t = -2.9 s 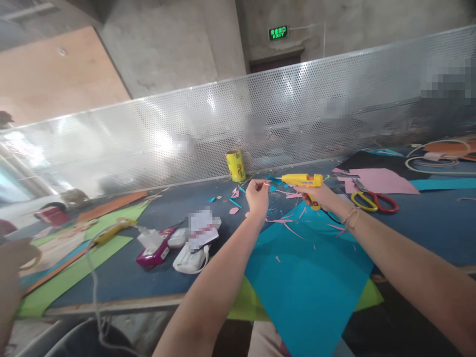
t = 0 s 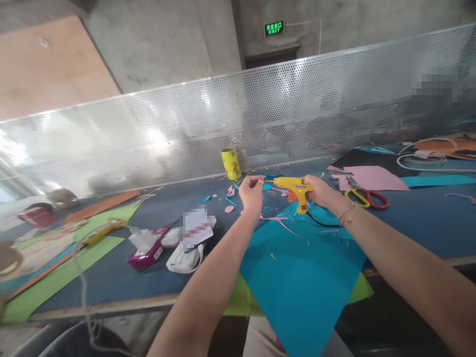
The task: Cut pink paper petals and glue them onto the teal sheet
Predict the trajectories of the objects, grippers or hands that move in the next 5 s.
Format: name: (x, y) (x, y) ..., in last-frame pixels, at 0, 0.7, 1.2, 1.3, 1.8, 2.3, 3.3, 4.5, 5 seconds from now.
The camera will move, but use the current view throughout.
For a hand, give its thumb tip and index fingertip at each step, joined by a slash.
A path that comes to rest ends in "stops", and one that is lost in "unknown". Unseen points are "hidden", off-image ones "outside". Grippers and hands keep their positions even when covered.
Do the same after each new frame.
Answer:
yellow hot glue gun: (295, 186) (297, 184) (296, 185) (296, 185) (296, 185) (296, 185) (291, 191) (294, 198) (294, 198)
thin pink paper strip: (262, 180) (262, 180) (262, 181) (262, 181) (264, 182) (264, 181) (264, 180) (276, 187) (277, 183)
left hand: (261, 179)/(262, 181) (261, 179)/(262, 180) (261, 179)/(262, 180) (262, 180)/(262, 180) (263, 181)/(262, 183) (264, 179)/(262, 182) (264, 179)/(262, 181) (275, 184)/(276, 185) (276, 185)/(276, 182)
right hand: (300, 184)/(287, 181) (302, 183)/(287, 178) (302, 183)/(287, 179) (301, 183)/(287, 179) (302, 184)/(288, 180) (303, 183)/(293, 181) (293, 179)/(297, 180) (280, 189)/(281, 193) (281, 185)/(283, 187)

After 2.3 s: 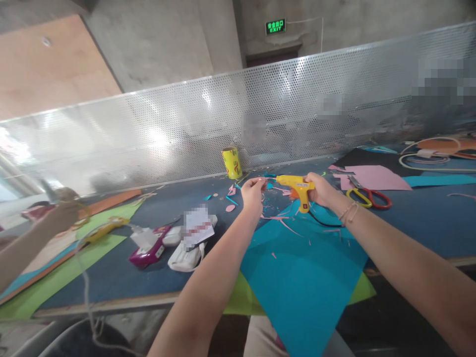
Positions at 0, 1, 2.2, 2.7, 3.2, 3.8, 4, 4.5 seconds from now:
yellow hot glue gun: (297, 184) (293, 190) (296, 197) stops
thin pink paper strip: (265, 180) (265, 179) (277, 186) (278, 182) stops
left hand: (265, 178)/(263, 181) (265, 178)/(263, 180) (276, 183)/(277, 184) (277, 184)/(277, 181) (278, 185)/(279, 183) stops
right hand: (304, 183)/(294, 180) (295, 179)/(298, 179) (281, 188)/(282, 192) (283, 184)/(284, 187) (284, 181)/(286, 183) stops

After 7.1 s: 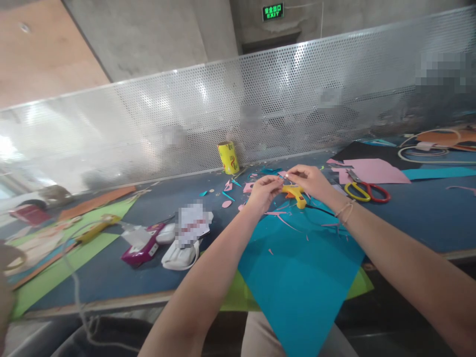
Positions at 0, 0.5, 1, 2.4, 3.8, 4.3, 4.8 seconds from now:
left hand: (284, 182)/(280, 181) (283, 180)/(279, 181) (283, 181)/(280, 182) (279, 178)/(275, 178) (268, 175)/(264, 178) (268, 177)/(263, 181) (272, 178)/(268, 179)
right hand: (287, 176)/(286, 180) (289, 170)/(287, 181) (284, 180)/(287, 186) (294, 174)/(285, 173) (291, 176)/(292, 180) (288, 184)/(293, 188) (284, 184)/(289, 192)

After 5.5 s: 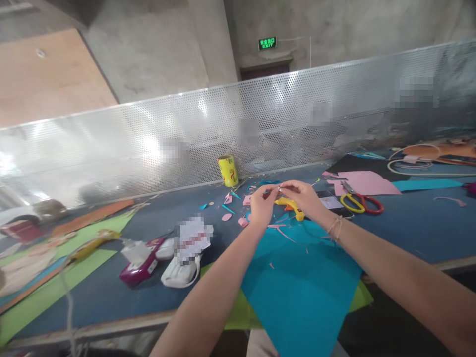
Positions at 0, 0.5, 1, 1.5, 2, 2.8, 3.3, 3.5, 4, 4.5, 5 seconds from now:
thin pink paper strip: (280, 187) (280, 189) (278, 187) (278, 188) (278, 189) (275, 196) (275, 192) (275, 192) (275, 194) (271, 196) (264, 198)
left hand: (279, 190)/(279, 189) (278, 192)/(281, 190) (278, 191)/(280, 191) (277, 191)/(279, 190) (275, 189)/(276, 189) (271, 203)/(274, 201) (273, 193)/(275, 194) (273, 194)/(275, 195) (271, 193)/(273, 195) (261, 195)/(264, 196) (257, 198)/(261, 199)
right hand: (281, 191)/(279, 189) (283, 190)/(278, 190) (282, 193)/(275, 191) (282, 195)/(274, 190) (282, 196)/(274, 190) (284, 195)/(277, 191) (282, 202)/(273, 194) (281, 202)/(272, 195) (279, 202)/(272, 197) (278, 208)/(279, 209) (276, 216)/(272, 216)

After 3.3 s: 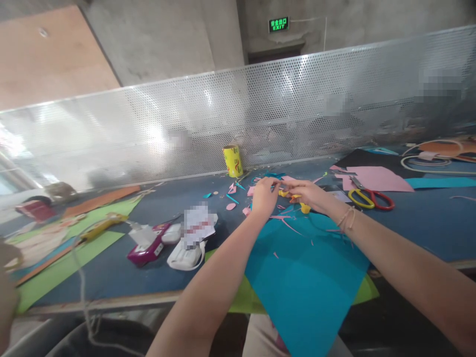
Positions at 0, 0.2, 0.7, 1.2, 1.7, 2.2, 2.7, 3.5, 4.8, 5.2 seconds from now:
thin pink paper strip: (281, 183) (281, 183) (281, 185) (276, 188) (269, 189) (273, 189) (278, 188) (283, 184) stops
left hand: (279, 185)/(281, 185) (280, 185)/(281, 186) (277, 184)/(279, 187) (266, 185)/(269, 187) (262, 189)/(266, 190) (262, 193)/(265, 193) (271, 193)/(272, 194) (282, 193)/(282, 186) (279, 190)/(280, 190) (280, 190)/(281, 190)
right hand: (288, 193)/(279, 185) (287, 193)/(278, 186) (286, 193)/(278, 188) (283, 200)/(285, 200) (281, 208)/(276, 207) (282, 202)/(276, 202) (285, 190)/(285, 187) (287, 187)/(288, 183) (284, 190)/(282, 185) (284, 189)/(283, 187)

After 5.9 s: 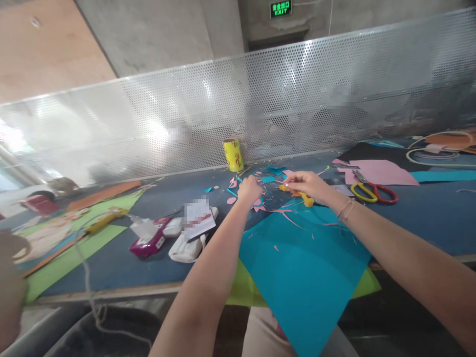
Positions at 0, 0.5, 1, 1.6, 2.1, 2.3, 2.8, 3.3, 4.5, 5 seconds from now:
pink and teal paper cutout: (257, 192) (256, 191) (257, 192) (257, 193) (260, 195) (261, 196) (269, 197) (278, 198) (277, 197) (279, 194)
right hand: (286, 187)/(284, 185) (281, 195)/(283, 194) (281, 197)/(280, 197) (281, 197)/(280, 197) (283, 199)/(280, 200) (283, 200)/(281, 201) (289, 182)/(286, 184) (289, 182)/(285, 183) (292, 186)/(286, 187) (289, 192)/(292, 193)

